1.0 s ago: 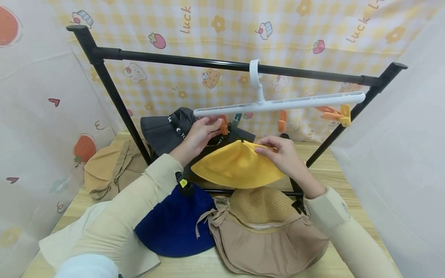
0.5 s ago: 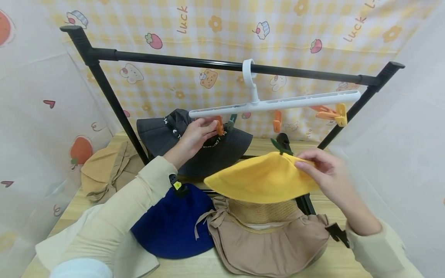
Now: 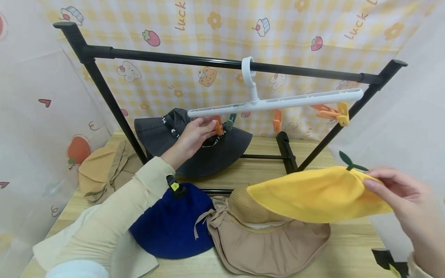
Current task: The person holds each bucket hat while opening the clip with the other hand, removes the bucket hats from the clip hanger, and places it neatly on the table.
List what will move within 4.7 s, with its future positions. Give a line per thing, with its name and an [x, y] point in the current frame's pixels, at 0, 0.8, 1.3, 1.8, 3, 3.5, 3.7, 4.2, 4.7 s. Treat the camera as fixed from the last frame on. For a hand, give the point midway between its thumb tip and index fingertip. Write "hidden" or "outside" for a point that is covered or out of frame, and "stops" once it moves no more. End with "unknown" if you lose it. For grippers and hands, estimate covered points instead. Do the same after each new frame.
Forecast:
yellow bucket hat: [324, 195] [373, 241] [361, 240] [353, 240] [331, 231] [330, 230] [343, 233] stops
right hand: [365, 181] [422, 225] unknown

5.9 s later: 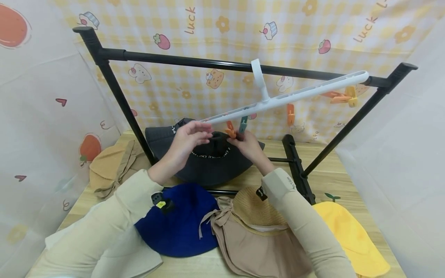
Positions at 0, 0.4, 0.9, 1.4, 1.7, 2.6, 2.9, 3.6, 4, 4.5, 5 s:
dark gray lettered bucket hat: [206, 155] [210, 158] [210, 159] [211, 161] [211, 161] [213, 163] [216, 166] [225, 161] [240, 154] [254, 152] [283, 163]
white hanger with colored clips: [270, 103] [273, 103] [274, 103] [275, 103] [275, 103] [276, 102] [277, 101] [267, 100] [248, 98] [224, 96] [225, 96]
left hand: [206, 128] [197, 124] [210, 131] [210, 133] [211, 133] [216, 136] [218, 135] [206, 131] [187, 124] [168, 119] [169, 120]
right hand: [226, 137] [228, 139] [230, 140] [225, 140] [220, 139] [220, 146] [221, 152] [232, 147] [249, 135] [266, 128] [305, 135]

